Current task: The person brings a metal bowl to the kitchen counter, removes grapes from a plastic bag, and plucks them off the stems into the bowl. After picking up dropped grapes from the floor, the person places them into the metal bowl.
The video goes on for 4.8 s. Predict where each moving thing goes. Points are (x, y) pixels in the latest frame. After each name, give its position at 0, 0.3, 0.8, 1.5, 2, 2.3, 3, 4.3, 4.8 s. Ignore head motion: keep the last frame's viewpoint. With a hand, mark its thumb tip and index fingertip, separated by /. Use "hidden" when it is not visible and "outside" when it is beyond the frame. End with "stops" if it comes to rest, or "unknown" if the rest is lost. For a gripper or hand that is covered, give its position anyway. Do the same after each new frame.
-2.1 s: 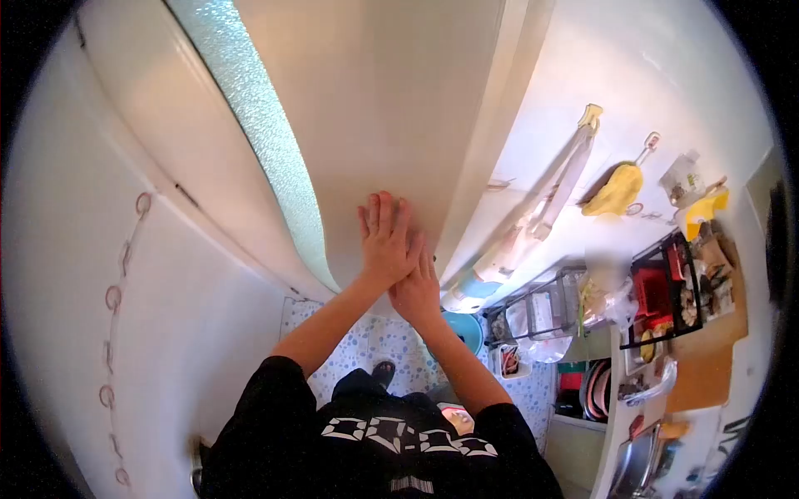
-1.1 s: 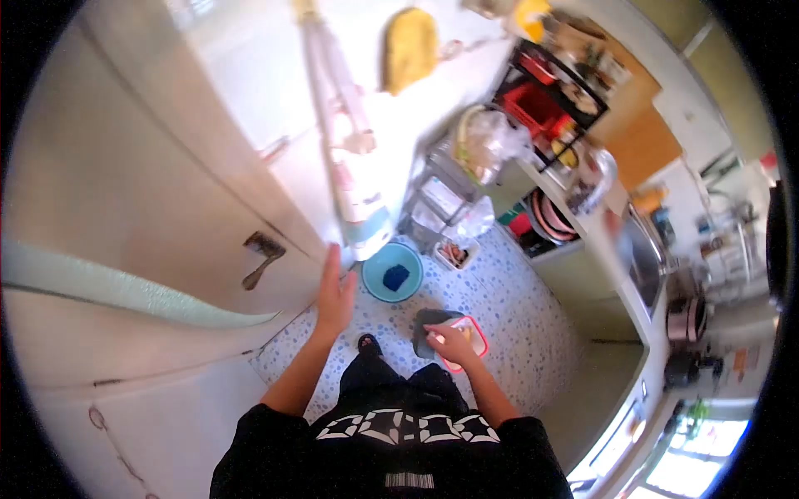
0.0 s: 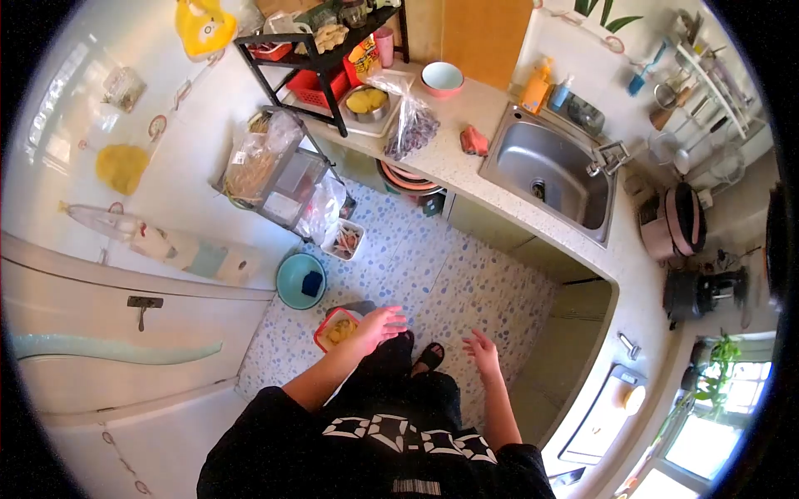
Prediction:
pink plastic colander: (411, 177) (411, 177) (407, 182) (401, 190) (393, 222) (428, 211) (533, 140) (625, 213) (620, 234)
metal bowl: hidden hidden hidden hidden (394, 211) (431, 200) (542, 160) (647, 287) (649, 310)
left hand: (392, 311)/(400, 308) (379, 256)/(386, 255) (354, 229)/(362, 235) (352, 227)/(358, 231) (364, 225)/(365, 231) (402, 232)/(400, 231) (513, 156)/(501, 128) (612, 206)/(604, 195) (609, 236)/(604, 230)
right hand: (472, 339)/(472, 331) (440, 272)/(440, 271) (421, 180)/(418, 180) (409, 192)/(407, 194) (422, 240)/(420, 244) (467, 226)/(469, 231) (571, 187)/(573, 179) (642, 312)/(648, 316) (643, 334)/(646, 337)

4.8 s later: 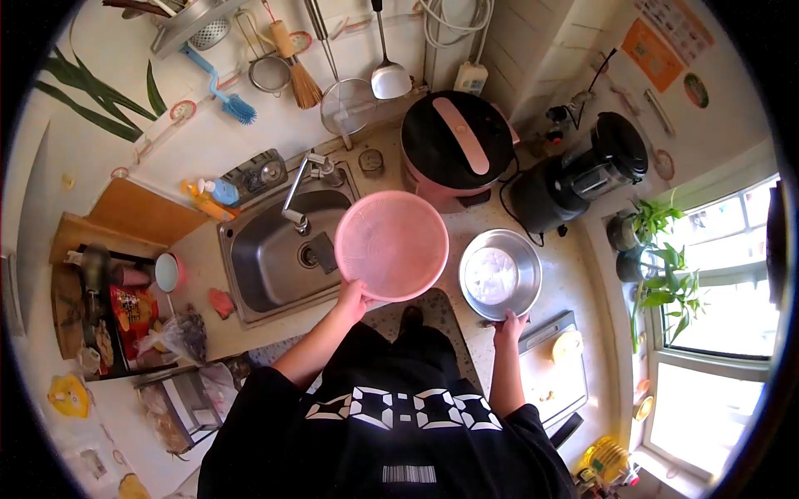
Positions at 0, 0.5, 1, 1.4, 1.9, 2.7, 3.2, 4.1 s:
clear plastic bag of grapes: (180, 338) (180, 338) (180, 338) (180, 333) (184, 330) (440, 410) (514, 391) (568, 389)
left hand: (365, 283)/(364, 271) (355, 286)/(344, 278) (217, 348)/(211, 347) (166, 335)/(160, 339) (179, 337)/(182, 338) (432, 446)/(428, 429) (526, 408)/(505, 399) (579, 404)/(578, 395)
right hand: (508, 311)/(521, 300) (502, 312)/(501, 313) (325, 315)/(324, 316) (216, 335)/(218, 333) (226, 342)/(225, 334) (411, 443)/(422, 431) (508, 421)/(509, 420) (572, 411)/(581, 399)

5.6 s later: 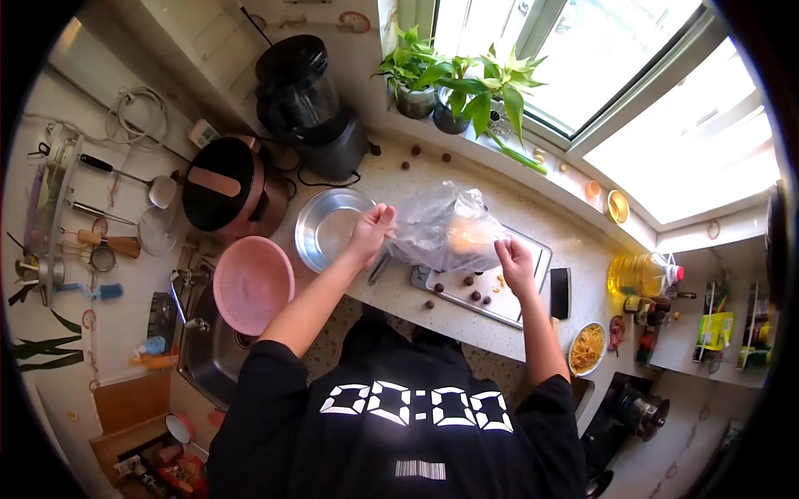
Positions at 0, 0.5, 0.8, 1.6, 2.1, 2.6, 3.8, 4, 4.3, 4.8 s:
clear plastic bag of grapes: (442, 233) (444, 256) (454, 255) (446, 285) (443, 295) (444, 285) (448, 280) (451, 284) (433, 284) (433, 284)
left hand: (388, 209)/(388, 224) (415, 236)/(401, 209) (427, 281)/(419, 229) (411, 271)/(406, 250) (434, 321)/(427, 302) (443, 310)/(424, 290) (361, 235)/(361, 219) (406, 244)/(411, 231) (419, 238)/(423, 227) (421, 232)/(423, 229)
right hand: (498, 245)/(498, 249) (504, 248)/(498, 249) (506, 241)/(497, 240) (495, 302)/(499, 292) (449, 330)/(457, 315) (438, 312)/(439, 306) (413, 281)/(413, 256) (424, 266)/(433, 245) (437, 250)/(443, 224) (433, 247)/(437, 226)

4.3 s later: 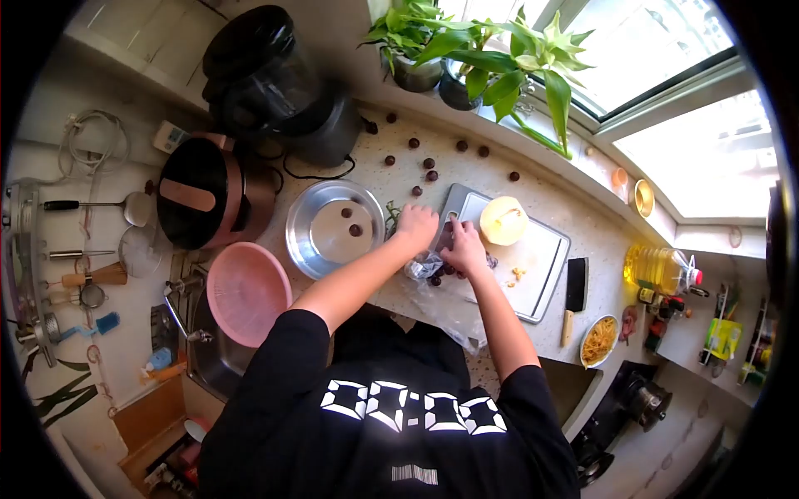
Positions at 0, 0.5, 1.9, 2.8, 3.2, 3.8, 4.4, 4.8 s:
dark purple grape: (391, 117) (391, 117) (391, 117) (391, 117) (391, 117) (393, 118) (390, 141) hidden
left hand: (426, 234)/(430, 220) (428, 224)/(431, 220) (340, 230)/(337, 220) (394, 169)/(396, 152) (396, 150)/(394, 131) (410, 134)/(405, 123) (400, 144)/(394, 135) (331, 226)/(326, 214)
right hand: (447, 248)/(454, 218) (443, 244)/(447, 219) (375, 226)/(368, 206) (437, 193)/(434, 178) (425, 169)/(422, 153) (458, 151)/(456, 138) (405, 182)/(409, 173) (350, 240)/(340, 229)

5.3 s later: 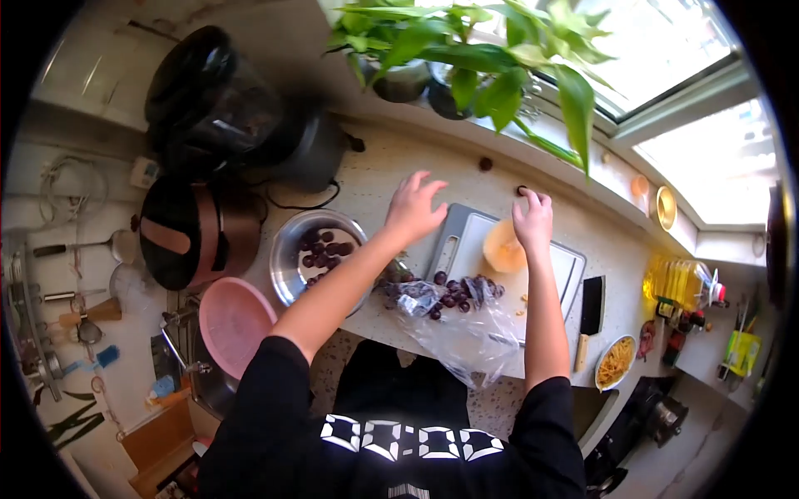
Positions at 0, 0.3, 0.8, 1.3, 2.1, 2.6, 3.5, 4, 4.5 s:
clear plastic bag of grapes: (454, 319) (454, 319) (454, 319) (454, 319) (458, 320) (457, 325) (459, 321) (486, 325) (484, 321)
dark purple grape: (486, 163) (485, 161) (475, 179) hidden hidden hidden hidden hidden hidden
left hand: (442, 203)/(443, 184) (495, 182)/(497, 167) (481, 180)/(481, 171) (325, 270)/(319, 258) (420, 319)/(419, 290) (413, 314)/(415, 307) (417, 317)/(417, 313) (454, 308)/(458, 303) (451, 305)/(454, 294)
right hand: (518, 204)/(524, 191) (519, 198)/(521, 186) (513, 199)/(518, 190) (346, 279)/(340, 268) (441, 283)/(445, 269) (459, 284)/(461, 275) (520, 303)/(521, 303) (552, 308)/(550, 306) (501, 328)/(504, 313)

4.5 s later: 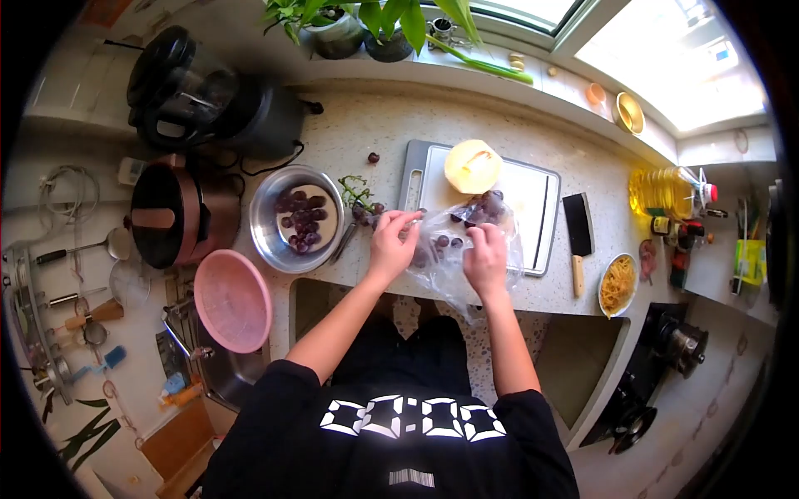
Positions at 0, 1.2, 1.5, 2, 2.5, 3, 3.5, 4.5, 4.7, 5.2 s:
green grape stem with grapes: (361, 201) (374, 201) (378, 194) (375, 163) (438, 185) (467, 218) (470, 229) (455, 254) (458, 256) (446, 239)
left hand: (417, 225)/(418, 214) (360, 201)/(373, 189) (364, 195)/(373, 182) (353, 164)/(363, 153) (418, 202)/(423, 183) (445, 242)/(450, 222) (457, 242)/(461, 227) (435, 251)/(466, 252) (439, 255)/(468, 261) (420, 246)/(451, 253)
right hand: (476, 244)/(474, 227) (450, 231)/(453, 227) (453, 235)/(459, 227) (436, 236)/(443, 213) (438, 197)/(459, 181) (485, 228)/(478, 217) (494, 236)/(486, 237) (480, 250)/(473, 237) (480, 255)/(471, 247) (483, 255)/(487, 244)

